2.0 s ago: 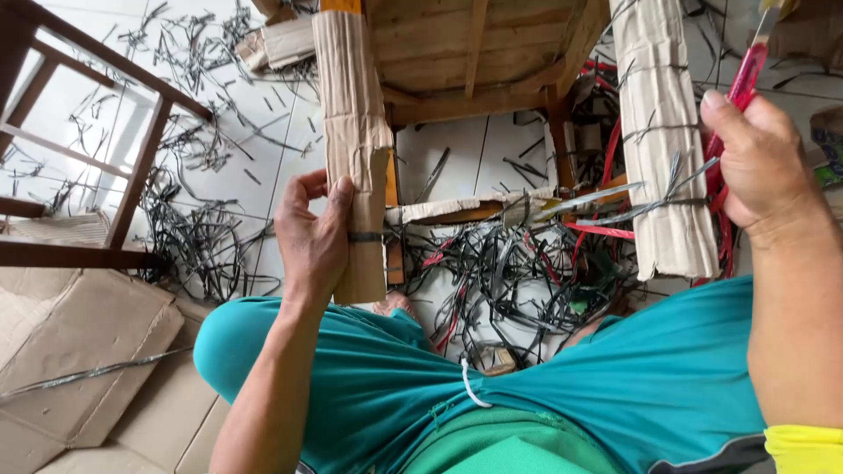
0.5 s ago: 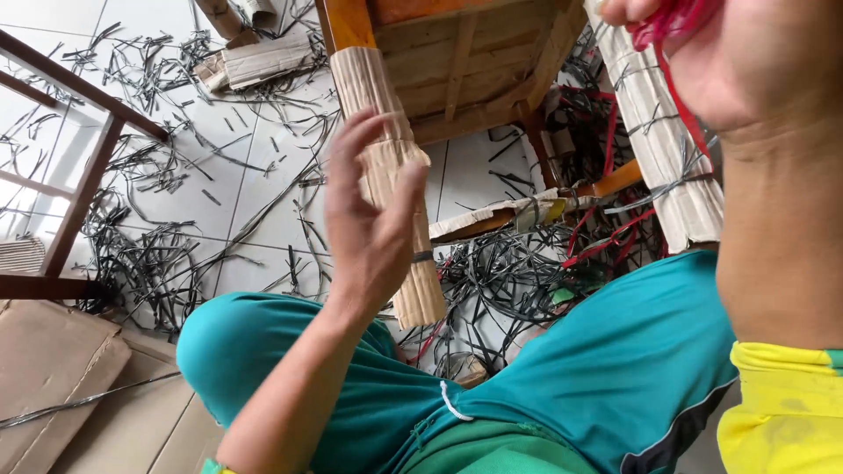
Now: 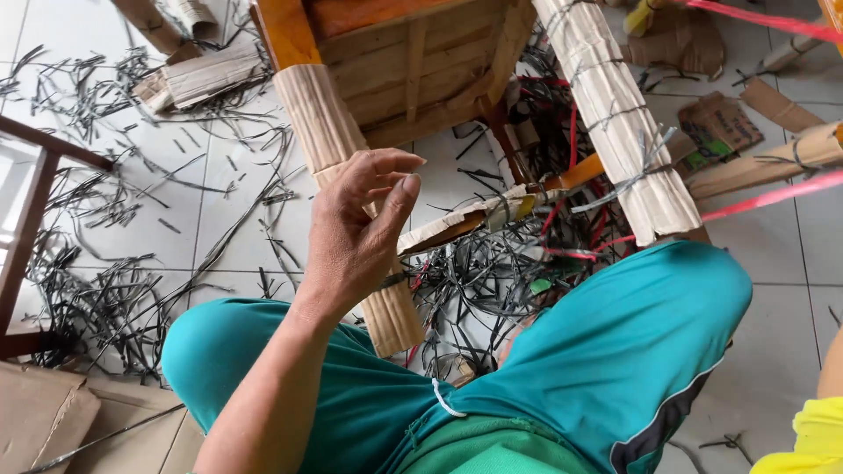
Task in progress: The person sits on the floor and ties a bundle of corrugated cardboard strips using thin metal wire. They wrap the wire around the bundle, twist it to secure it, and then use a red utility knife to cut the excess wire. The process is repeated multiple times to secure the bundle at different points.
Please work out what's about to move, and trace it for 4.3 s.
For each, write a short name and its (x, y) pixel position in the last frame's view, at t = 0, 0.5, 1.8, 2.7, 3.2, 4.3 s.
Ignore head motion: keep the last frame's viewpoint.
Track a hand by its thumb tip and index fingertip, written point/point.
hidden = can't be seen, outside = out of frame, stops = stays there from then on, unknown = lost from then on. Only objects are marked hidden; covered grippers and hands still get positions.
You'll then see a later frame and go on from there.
red plastic string: hidden (731, 246) (413, 164) (479, 264) (447, 267) (441, 245)
gray tying strip: hidden hidden hidden (529, 356) hidden (453, 137)
left hand: (417, 178)/(421, 163) (606, 249)/(599, 179) (390, 199)/(422, 192) (512, 309)/(521, 318) (459, 280)/(473, 295) (488, 219)/(482, 162)

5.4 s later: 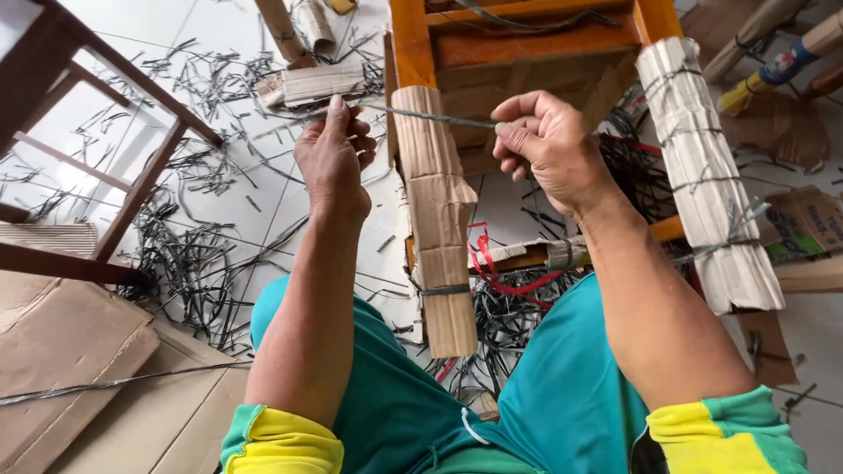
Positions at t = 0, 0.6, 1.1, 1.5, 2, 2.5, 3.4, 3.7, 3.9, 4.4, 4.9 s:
gray tying strip: (428, 116) (427, 130) (427, 136) (432, 116) (436, 84) (426, 82) (425, 86) (431, 100) stops
left hand: (335, 98)/(356, 114) (432, 165)/(433, 168) (416, 177)/(413, 178) (439, 119)/(440, 106) (446, 93)/(447, 100) (428, 79)/(432, 76) (432, 92)/(437, 99) (421, 88)/(428, 103) (423, 90)/(429, 111) (414, 86)/(423, 107) (406, 83)/(417, 103)
right hand: (499, 128)/(499, 120) (461, 125)/(457, 130) (457, 117)/(459, 139) (451, 90)/(461, 120) (497, 44)/(494, 48) (446, 98)/(446, 105) (427, 86)/(431, 71) (449, 91)/(447, 92) (428, 106)/(422, 79) (427, 95)/(428, 91) (431, 99)/(434, 100)

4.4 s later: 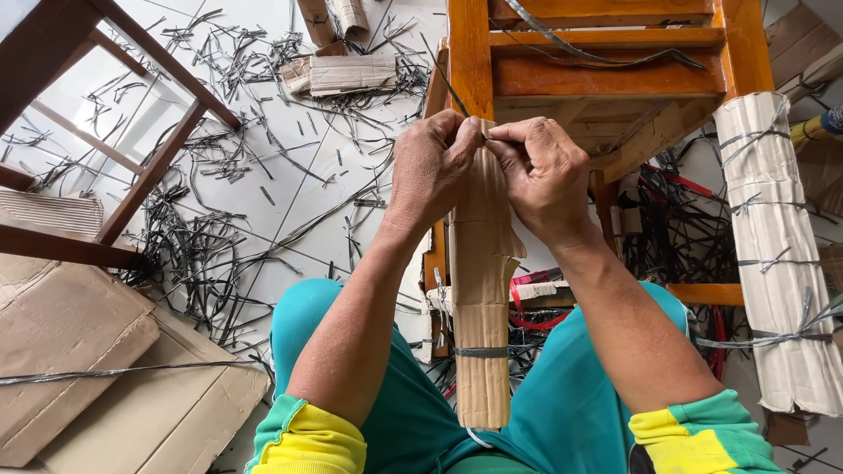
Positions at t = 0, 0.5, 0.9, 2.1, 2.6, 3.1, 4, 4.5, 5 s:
gray tying strip: (479, 134) (483, 138) (465, 131) (460, 140) (462, 131) (467, 132) (471, 141) (464, 149) (415, 133)
left hand: (471, 119)/(477, 142) (464, 117)/(472, 139) (440, 108)/(456, 120) (447, 110)/(455, 129) (457, 117)/(465, 137) (460, 116)/(470, 135) (418, 137)/(430, 142) (417, 119)/(418, 140) (424, 127)/(421, 140)
right hand: (490, 137)/(492, 134) (491, 140)/(495, 141) (479, 119)/(480, 125) (469, 143)/(466, 147) (472, 127)/(472, 127) (479, 126)/(471, 125) (518, 123)/(509, 142) (502, 91)/(501, 117) (425, 131)/(427, 138)

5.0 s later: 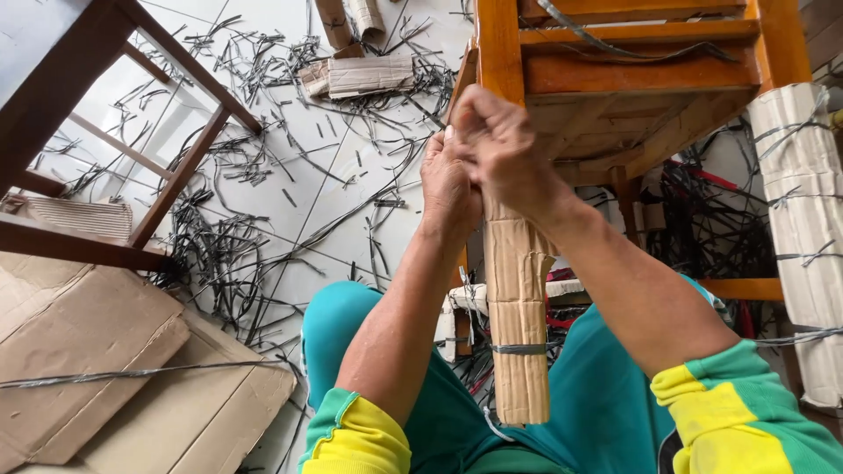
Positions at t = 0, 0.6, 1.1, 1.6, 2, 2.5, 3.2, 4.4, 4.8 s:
gray tying strip: (448, 134) (504, 149) (514, 148) (496, 146) (492, 146) (483, 146) (488, 145) (498, 150) (509, 149)
left hand: (453, 128)/(450, 141) (455, 118)/(464, 133) (504, 135)/(512, 145) (497, 120)/(484, 131) (485, 140)/(455, 101) (472, 155)/(447, 84) (489, 155)/(486, 152) (462, 121)/(457, 146) (457, 136)/(458, 150)
right hand: (462, 132)/(467, 139) (552, 101)/(546, 129) (530, 89)/(519, 96) (504, 133)/(508, 107) (494, 129)/(490, 129) (487, 141)/(487, 141) (492, 133)/(497, 141) (539, 92)/(543, 121) (559, 135)/(552, 150)

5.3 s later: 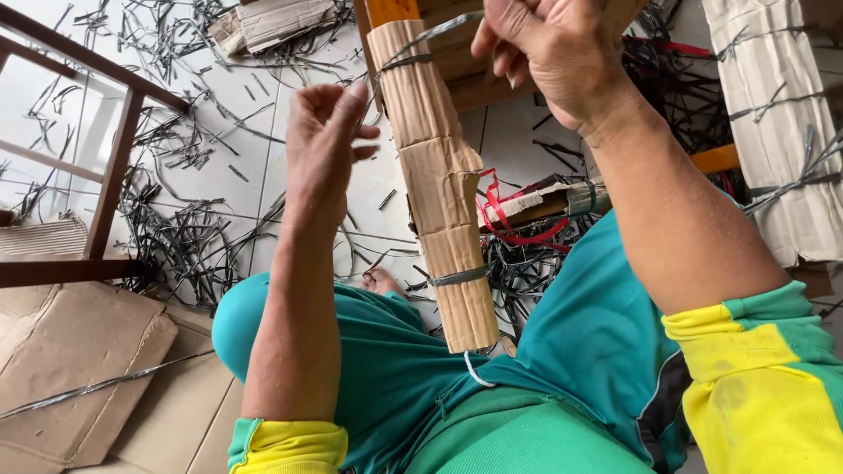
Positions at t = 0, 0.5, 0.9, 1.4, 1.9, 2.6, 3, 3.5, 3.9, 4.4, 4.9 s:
knotted gray tying strip: hidden hidden hidden hidden hidden (479, 127) (495, 46) outside (451, 71) (464, 53) (474, 54)
left hand: (360, 85)/(345, 96) (413, 117)/(401, 134) (443, 106)/(444, 111) (439, 98)/(433, 104) (424, 70)/(432, 96) (441, 99)/(440, 115) (431, 95)/(380, 135) (495, 73)/(493, 92) (375, 21)/(403, 26) (469, 69)/(463, 54) (463, 64)/(462, 57)
right hand: outside/(491, 39) (438, 133)/(455, 131) (445, 107)/(476, 127) (444, 95)/(450, 104) (426, 121)/(426, 119) (499, 104)/(492, 88) (514, 40)/(498, 36) outside (480, 95)/(461, 82) (472, 59)/(476, 103) (486, 39)/(483, 64)

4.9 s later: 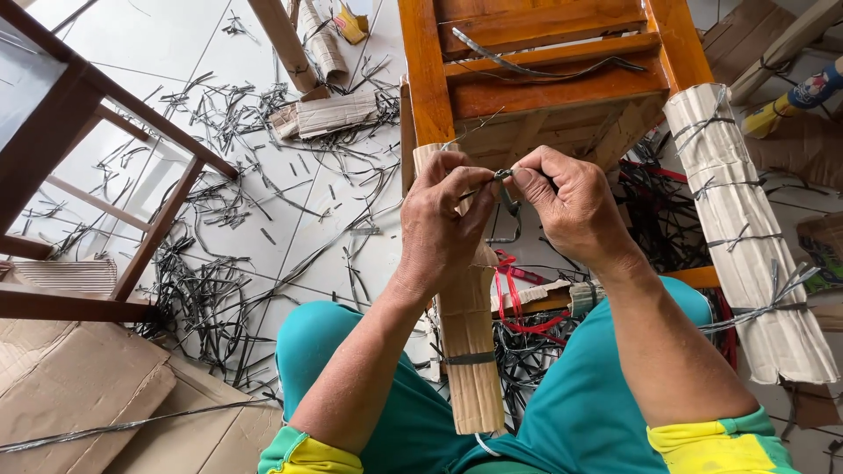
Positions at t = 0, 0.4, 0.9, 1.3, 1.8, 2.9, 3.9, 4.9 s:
left hand: (492, 181)/(492, 176) (496, 187)/(502, 188) (496, 185)/(503, 171) (496, 183)/(498, 173) (488, 180)/(491, 173) (476, 170)/(484, 164) (479, 179)/(491, 181) (499, 184)/(506, 189)
right hand: (513, 167)/(509, 183) (510, 171)/(511, 177) (511, 172)/(512, 180) (503, 175)/(504, 184) (511, 164)/(513, 165) (510, 172)/(504, 176) (513, 170)/(504, 170) (521, 171)/(508, 197)

